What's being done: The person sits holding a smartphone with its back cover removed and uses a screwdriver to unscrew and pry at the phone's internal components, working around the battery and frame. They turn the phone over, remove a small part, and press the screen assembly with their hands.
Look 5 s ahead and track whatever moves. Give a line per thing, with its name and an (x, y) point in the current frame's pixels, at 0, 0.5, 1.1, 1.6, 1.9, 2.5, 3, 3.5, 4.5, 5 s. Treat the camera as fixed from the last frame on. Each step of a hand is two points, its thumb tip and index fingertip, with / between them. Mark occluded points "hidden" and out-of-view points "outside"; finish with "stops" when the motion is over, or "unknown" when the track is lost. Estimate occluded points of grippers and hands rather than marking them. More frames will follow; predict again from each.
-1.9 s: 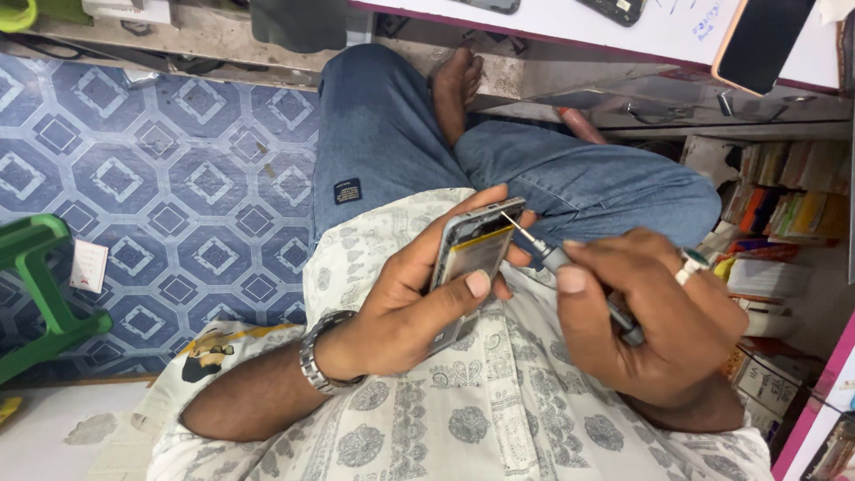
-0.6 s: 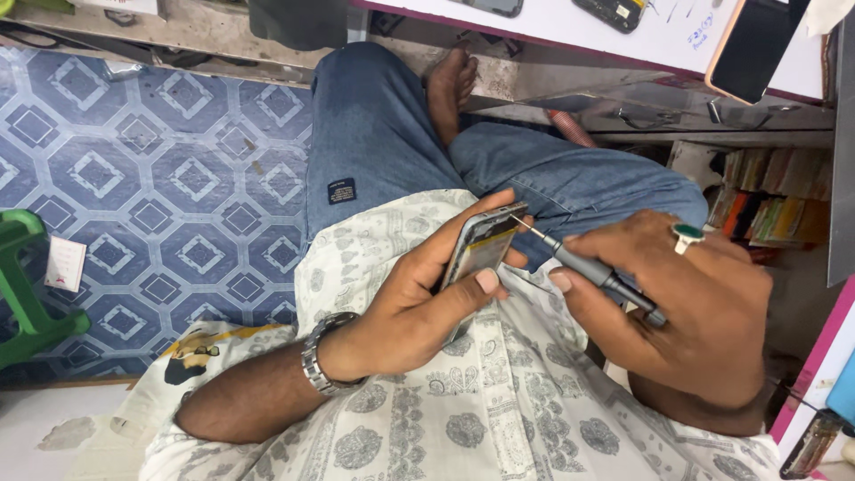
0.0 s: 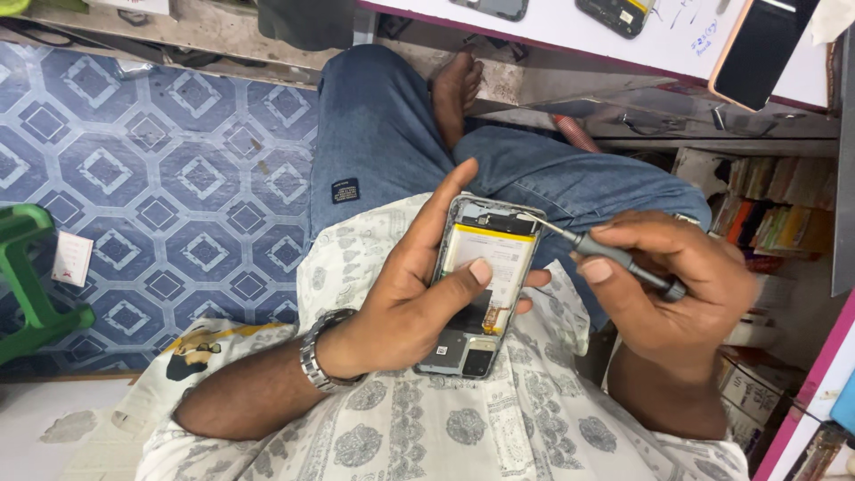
smartphone with back cover removed: (478, 286) (488, 292) (490, 297) (486, 282) (470, 272) (442, 247) (425, 247) (412, 256) (455, 266) (454, 270)
gray precision screwdriver: (612, 257) (593, 256) (573, 239) (584, 293) (549, 254) (577, 138) hidden hidden (584, 263) (579, 266)
left hand: (480, 264)/(473, 161) (492, 270)/(489, 172) (494, 275)/(494, 177) (486, 261)/(481, 163) (473, 248)/(469, 157) (437, 219)/(431, 122) (420, 215)/(407, 115) (404, 226)/(385, 119) (458, 255)/(480, 183) (457, 262)/(481, 190)
right hand: (587, 255)/(605, 234) (586, 250)/(596, 239) (607, 233)/(589, 231) (536, 278)/(551, 256) (506, 258)/(508, 237) (527, 147)/(532, 145) unknown

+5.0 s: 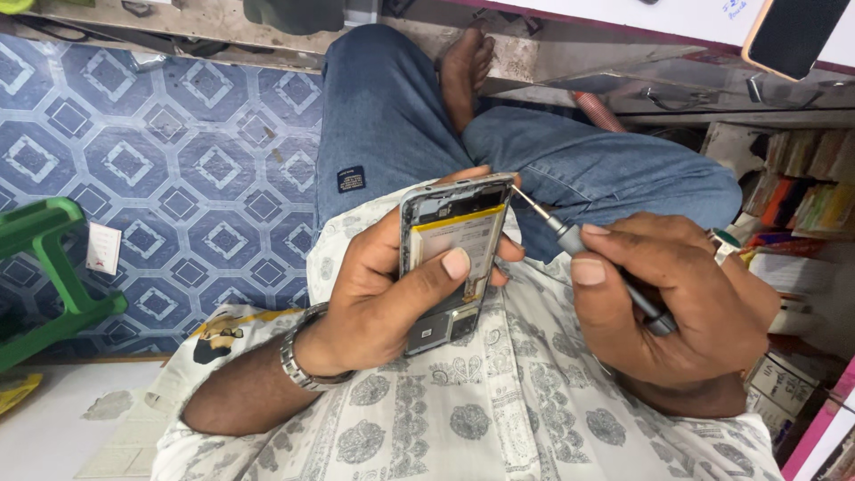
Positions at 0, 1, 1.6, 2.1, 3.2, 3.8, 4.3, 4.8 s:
smartphone with back cover removed: (453, 263) (451, 259) (456, 256) (455, 254) (458, 262) (443, 251) (454, 245) (497, 229)
gray precision screwdriver: (592, 258) (579, 240) (578, 237) (588, 231) (565, 224) (609, 251) (643, 254) (563, 290)
left hand: (455, 256)/(483, 175) (459, 256)/(472, 187) (467, 257)/(477, 190) (467, 253)/(477, 185) (466, 252)/(487, 185) (479, 251)/(479, 189) (475, 234)/(481, 229) (503, 196)/(517, 195)
right hand: (578, 248)/(602, 229) (535, 253)/(574, 214) (543, 239)/(589, 228) (555, 242)/(603, 215) (564, 254)/(573, 234) (588, 259)/(608, 225) (634, 268)/(643, 224) (524, 314)/(506, 284)

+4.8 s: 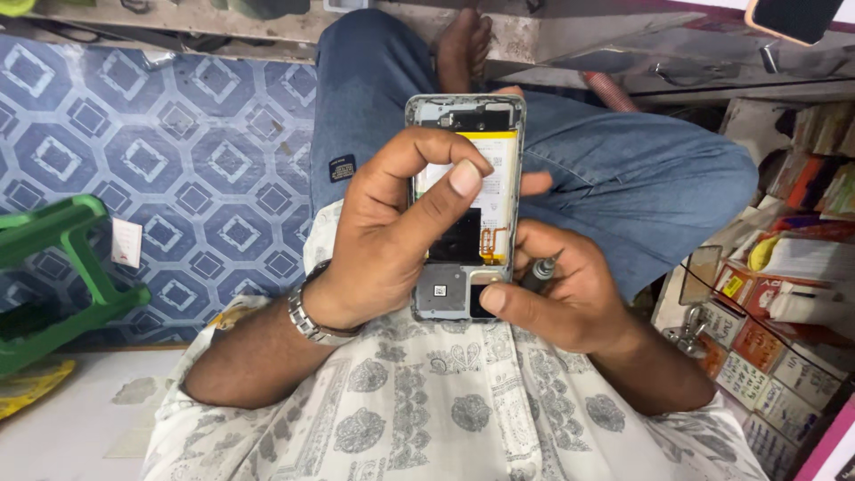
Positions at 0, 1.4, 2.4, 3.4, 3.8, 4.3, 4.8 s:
smartphone with back cover removed: (464, 210) (538, 211) (498, 197) (499, 189) (500, 196) (432, 186) (386, 186)
gray precision screwdriver: (540, 273) (614, 274) (553, 273) (565, 298) (568, 303) (568, 159) outside
right hand: (499, 298)/(483, 267) (565, 293)/(535, 239) (545, 290)/(525, 248) (649, 330)/(531, 248) (625, 339)/(530, 239) (572, 179)/(562, 136) outside

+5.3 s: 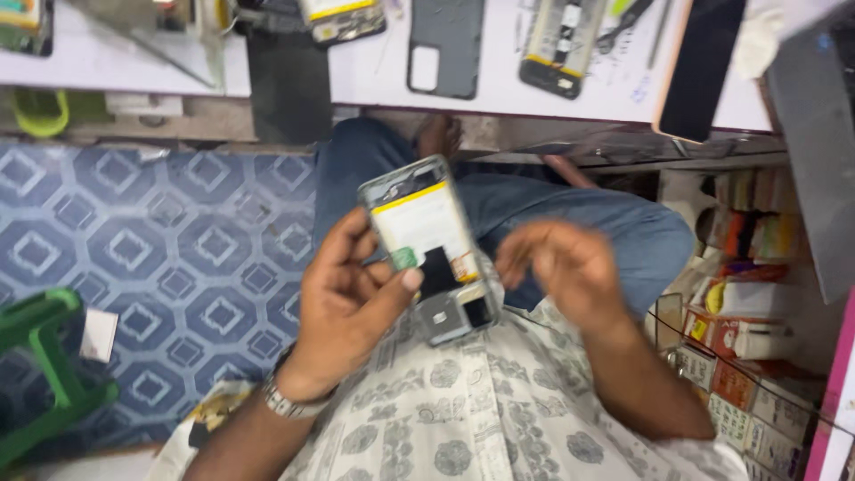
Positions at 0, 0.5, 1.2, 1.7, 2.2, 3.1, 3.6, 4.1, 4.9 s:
smartphone with back cover removed: (427, 251) (501, 277) (551, 268) (584, 299) (563, 263) (580, 259) (579, 259) (572, 275) (550, 298)
left hand: (410, 278)/(382, 204) (457, 287)/(457, 239) (504, 325)/(510, 272) (527, 337)/(537, 292) (526, 348)/(533, 309) (521, 344)/(542, 315) (505, 346)/(532, 315) (497, 345)/(520, 309) (502, 326)/(517, 286)
right hand: (531, 247)/(515, 229) (553, 281)/(548, 258) (629, 239)/(533, 210) (665, 285)/(572, 263) (606, 242)/(569, 238) (584, 247)/(580, 224) (578, 252)/(578, 208) (564, 272)/(572, 226) (541, 293)/(554, 249)

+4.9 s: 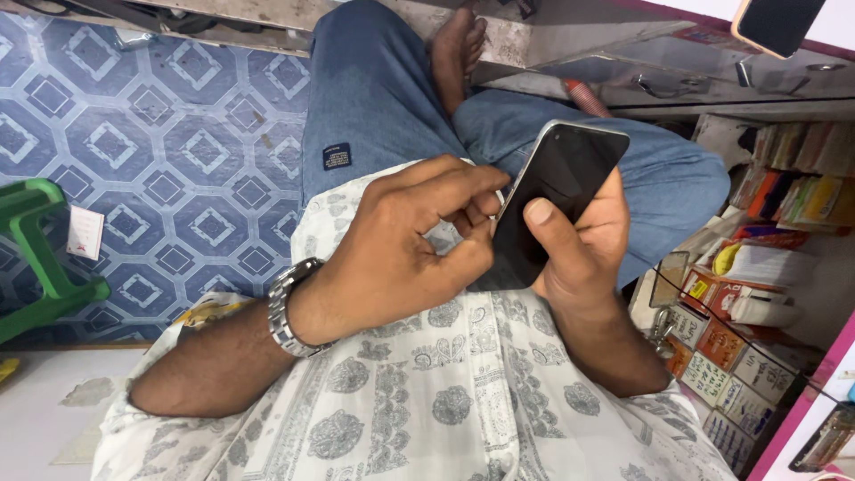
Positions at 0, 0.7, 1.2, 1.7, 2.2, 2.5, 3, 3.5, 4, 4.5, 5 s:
smartphone with back cover removed: (548, 207) (533, 227) (522, 243) (523, 269) (506, 294) (490, 304) (479, 316) (490, 289) (561, 126) (639, 122) (636, 149)
left hand: (482, 233)/(507, 183) (492, 220)/(516, 146) (480, 204)/(510, 170) (442, 259)/(484, 225) (430, 293)/(467, 275) (431, 287)/(483, 253) (448, 291)/(466, 281) (412, 260)/(450, 242) (443, 183)/(462, 152) (507, 220)/(535, 185) (515, 243)/(544, 212)
right hand: (537, 204)/(562, 152) (524, 233)/(540, 165) (516, 247)/(526, 186) (518, 285)/(517, 235) (511, 322)/(493, 282) (499, 332)/(488, 295) (486, 343)/(475, 303) (546, 298)/(473, 238) (616, 149)/(602, 87) (634, 132)/(639, 87) (627, 163)/(647, 98)

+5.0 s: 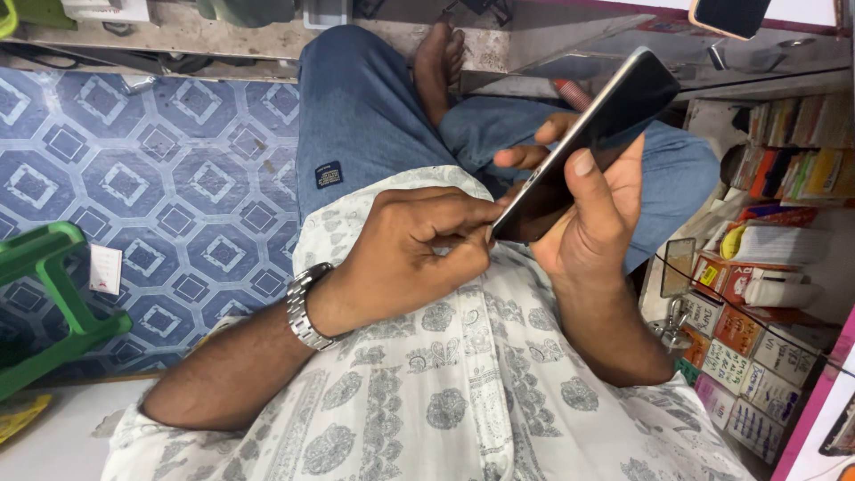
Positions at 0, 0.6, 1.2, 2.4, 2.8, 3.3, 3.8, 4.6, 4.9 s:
smartphone with back cover removed: (585, 144) (574, 166) (560, 176) (536, 186) (532, 191) (515, 213) (501, 194) (505, 188) (510, 248)
left hand: (485, 240)/(508, 210) (477, 241)/(504, 163) (482, 236)/(500, 174) (490, 201)/(502, 152) (486, 198)/(493, 163) (484, 185)/(498, 143) (451, 163)/(458, 138) (449, 190)/(468, 172) (431, 245)/(454, 209)
right hand: (578, 158)/(595, 96) (558, 179)/(590, 113) (537, 191)/(564, 125) (510, 208)/(531, 140) (509, 213)/(525, 150) (496, 228)/(511, 159) (490, 193)/(489, 129) (491, 199)/(478, 130) (509, 261)/(486, 206)

